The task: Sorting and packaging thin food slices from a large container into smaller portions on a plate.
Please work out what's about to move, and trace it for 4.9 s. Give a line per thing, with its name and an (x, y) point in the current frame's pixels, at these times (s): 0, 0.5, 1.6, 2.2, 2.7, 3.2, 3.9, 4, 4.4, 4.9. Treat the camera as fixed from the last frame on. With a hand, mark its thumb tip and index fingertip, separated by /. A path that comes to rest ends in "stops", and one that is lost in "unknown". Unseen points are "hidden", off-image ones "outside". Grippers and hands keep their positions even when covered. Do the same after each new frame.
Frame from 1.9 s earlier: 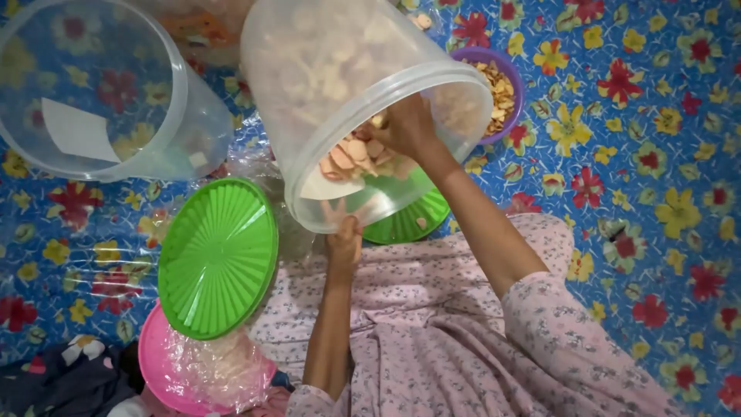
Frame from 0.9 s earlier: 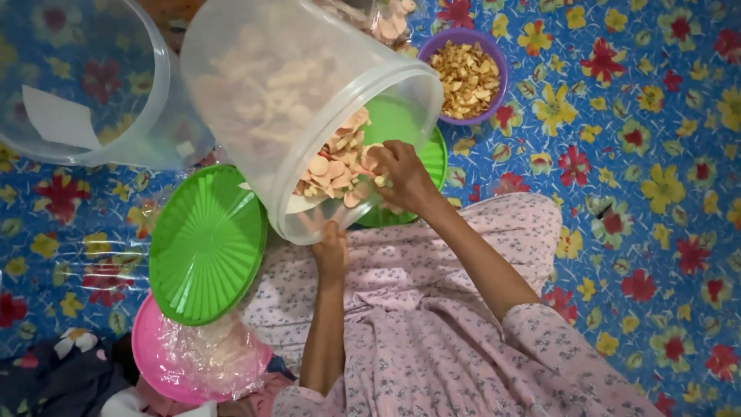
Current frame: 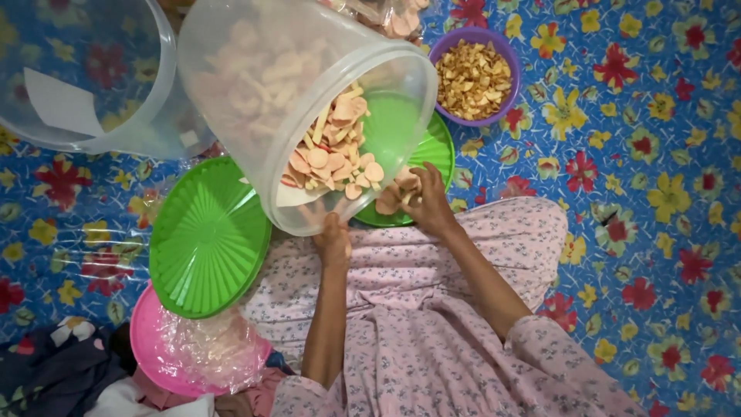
large clear tub of crackers with orange label: (303, 110) (310, 110) (309, 123) (170, 201) outside (18, 223) (53, 231) stops
green ribbed lid: (211, 236) (211, 236) (211, 236) (211, 236) (211, 236) (211, 236) (210, 234) (210, 234) (185, 209) outside
left hand: (333, 205)/(319, 203) (337, 210)/(317, 205) (341, 211)/(317, 195) (227, 348)/(196, 275) (10, 402)/outside (2, 286)/(25, 252) (274, 255)/(229, 222) (268, 251)/(246, 225) (181, 287)/(167, 260) outside
right hand: (399, 208)/(411, 172) (336, 198)/(328, 153) (402, 209)/(433, 169) (433, 198)/(444, 177) (431, 198)/(439, 179) (431, 197)/(436, 178) (421, 199)/(429, 180) (421, 200)/(431, 180) (427, 198)/(433, 181) (430, 199)/(433, 183)

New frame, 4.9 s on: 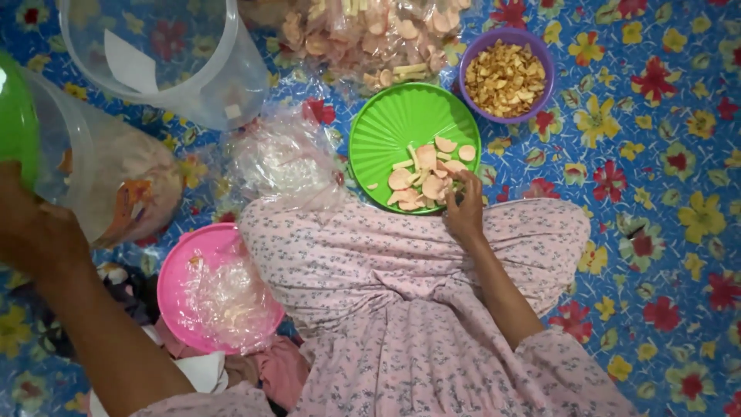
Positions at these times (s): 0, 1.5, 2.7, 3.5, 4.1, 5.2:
green ribbed lid: (14, 122) (74, 177) stops
small clear plastic bag: hidden (306, 180) (422, 183) (429, 212) (409, 212) (411, 208)
left hand: (40, 197)/(25, 164) (322, 202)/(320, 195) (397, 183)/(392, 176) (428, 222)/(420, 207) (386, 204)/(377, 197) (413, 219)/(409, 214)
right hand: (449, 190)/(453, 174) (448, 193)/(453, 174) (458, 193)/(444, 189) (433, 209)/(432, 205) (429, 212)/(430, 208) (408, 221)/(411, 215)

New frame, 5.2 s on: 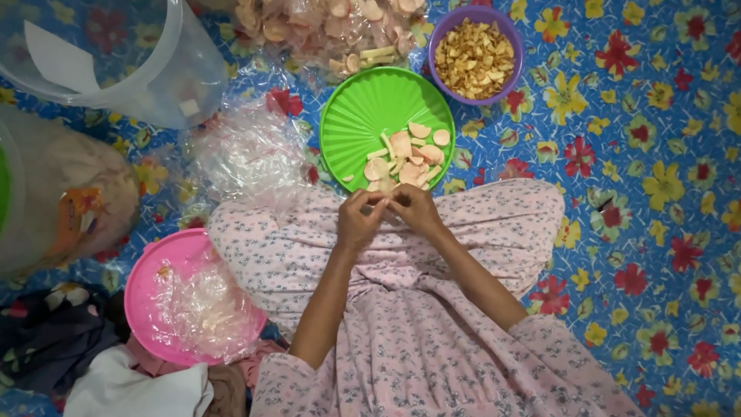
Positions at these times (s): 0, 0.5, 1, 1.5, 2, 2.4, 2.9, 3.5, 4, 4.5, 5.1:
small clear plastic bag: (388, 191) (387, 185) (391, 186) (385, 196) (395, 214) (362, 189) (362, 178) (367, 176) (372, 181) (381, 193) (378, 191)
round pink cracker slice: hidden hidden hidden hidden hidden hidden (398, 145) (402, 149) (409, 166) (407, 182) (401, 189)
left hand: (390, 202)/(386, 197) (380, 190)/(378, 188) (390, 195)/(381, 197) (377, 211)/(352, 169) (391, 221)/(385, 197) (361, 200)/(350, 184) (356, 192)/(345, 177) (360, 190)/(350, 175) (368, 195)/(360, 178) (380, 206)/(372, 188) (382, 199)/(347, 164)
right hand: (385, 205)/(388, 199) (401, 187)/(407, 183) (399, 195)/(391, 195) (407, 196)/(399, 197) (407, 218)/(398, 214) (413, 180)/(406, 172) (406, 145)/(401, 128) (410, 151)/(410, 143) (410, 174)/(421, 168) (418, 190)/(426, 175) (413, 197)/(420, 183)

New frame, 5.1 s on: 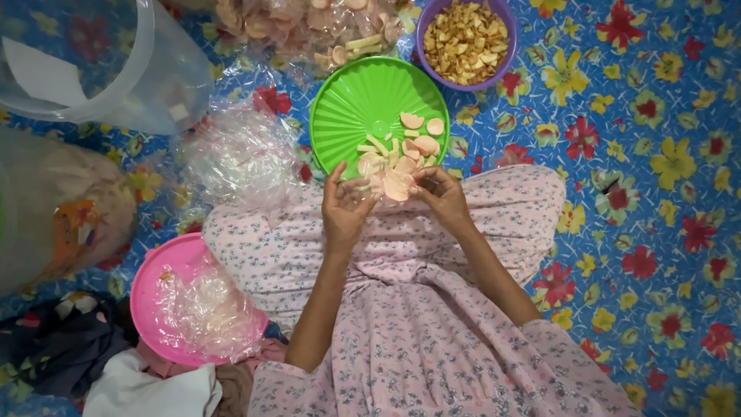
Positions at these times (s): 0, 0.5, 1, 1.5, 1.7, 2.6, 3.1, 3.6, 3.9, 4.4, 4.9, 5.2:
small clear plastic bag: (373, 188) (377, 186) (381, 177) (378, 180) (379, 177) (388, 194) (387, 194) (387, 200) (387, 203) (386, 198) (387, 216) (392, 215)
round pink cracker slice: (397, 184) (388, 188) (383, 181) (384, 180) (382, 177) (394, 194) (391, 195) (389, 204) (389, 207) (388, 201) (389, 216) (394, 217)
left hand: (377, 197)/(339, 162) (388, 195)/(340, 154) (389, 186)/(344, 143) (389, 189)/(335, 150) (389, 192)/(338, 153) (376, 200)/(336, 166) (378, 202)/(342, 165) (385, 195)/(368, 163) (389, 194)/(385, 184) (380, 183)/(375, 174) (386, 198)/(379, 197) (381, 201)/(379, 199)
right hand: (410, 192)/(416, 177) (400, 188)/(403, 177) (396, 173)/(400, 166) (407, 173)/(410, 171) (402, 178)/(408, 172) (412, 189)/(417, 182) (415, 186)/(420, 181) (404, 197)/(401, 194) (399, 198)/(394, 191) (394, 187)/(393, 181) (397, 203)/(404, 203) (403, 201)/(408, 203)

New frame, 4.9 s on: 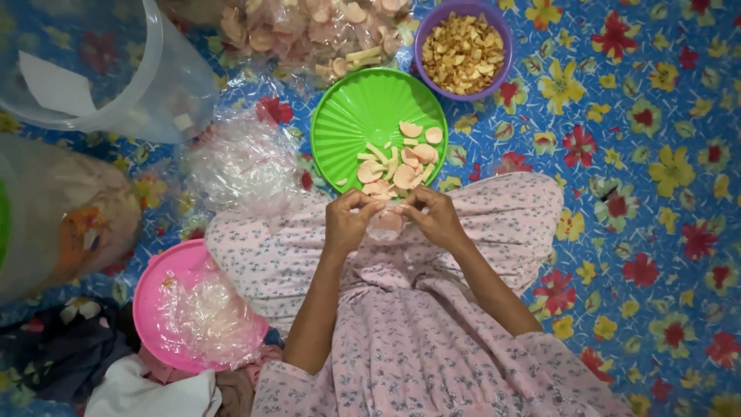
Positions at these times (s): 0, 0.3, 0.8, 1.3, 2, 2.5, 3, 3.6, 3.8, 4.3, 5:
small clear plastic bag: (386, 222) (391, 221) (374, 127) outside hidden hidden hidden hidden hidden hidden hidden
round pink cracker slice: (388, 222) (393, 224) (377, 122) outside hidden hidden hidden hidden hidden hidden hidden
small clear plastic bag: hidden hidden hidden hidden hidden hidden hidden (255, 165) (267, 159) (344, 182) (373, 193)
small clear plastic bag: hidden hidden hidden hidden hidden hidden hidden hidden (258, 165) (319, 186) (294, 177)
left hand: (384, 205)/(377, 203) (380, 208)/(378, 206) (358, 130)/(355, 122) (340, 70)/(328, 56) (342, 192)/(343, 182) (278, 203)/(275, 197) (280, 199)/(271, 189) (264, 183)/(262, 181) (247, 169)/(244, 169) (303, 176)/(298, 173) (263, 183)/(260, 183)
right hand: (396, 210)/(402, 209) (402, 208)/(406, 210) (422, 191)/(415, 185) (423, 190)/(419, 184) (419, 188)/(414, 181) (416, 189)/(411, 181) (403, 189)/(397, 180) (398, 188)/(393, 181) (392, 186)/(387, 180) (370, 174)/(372, 159) (402, 166)/(406, 178)

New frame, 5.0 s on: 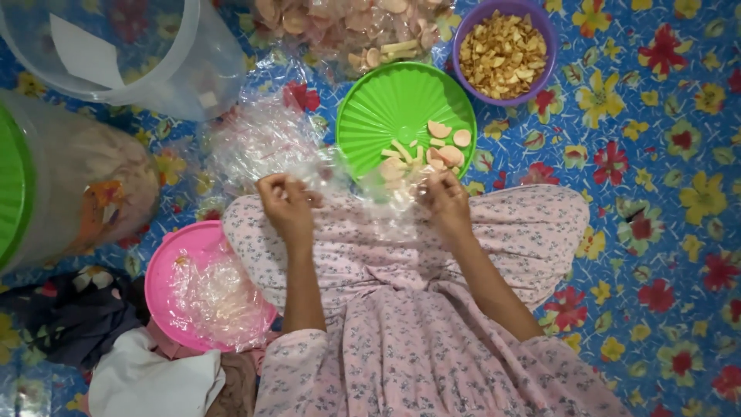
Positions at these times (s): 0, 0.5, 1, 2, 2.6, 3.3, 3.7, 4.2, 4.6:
small clear plastic bag: (396, 199) (400, 181) (402, 177) (415, 204) (400, 203) (411, 199) (413, 208) (408, 214) (410, 206)
small clear plastic bag: (318, 176) (297, 181) hidden hidden hidden hidden hidden hidden hidden
left hand: (287, 180)/(284, 179) (370, 213)/(347, 175) (352, 195)/(352, 182) (410, 195)/(407, 183) (374, 179)/(364, 175) (414, 210)/(411, 204) (401, 212)/(400, 211) (410, 220)/(403, 221) (390, 208)/(394, 194)
right hand: (430, 175)/(432, 187) (452, 171)/(449, 178) (457, 178)/(455, 184) (427, 186)/(429, 174) (424, 188)/(419, 183) (409, 213)/(414, 206) (417, 211)/(423, 207) (423, 214)/(412, 215) (434, 211)/(422, 214)

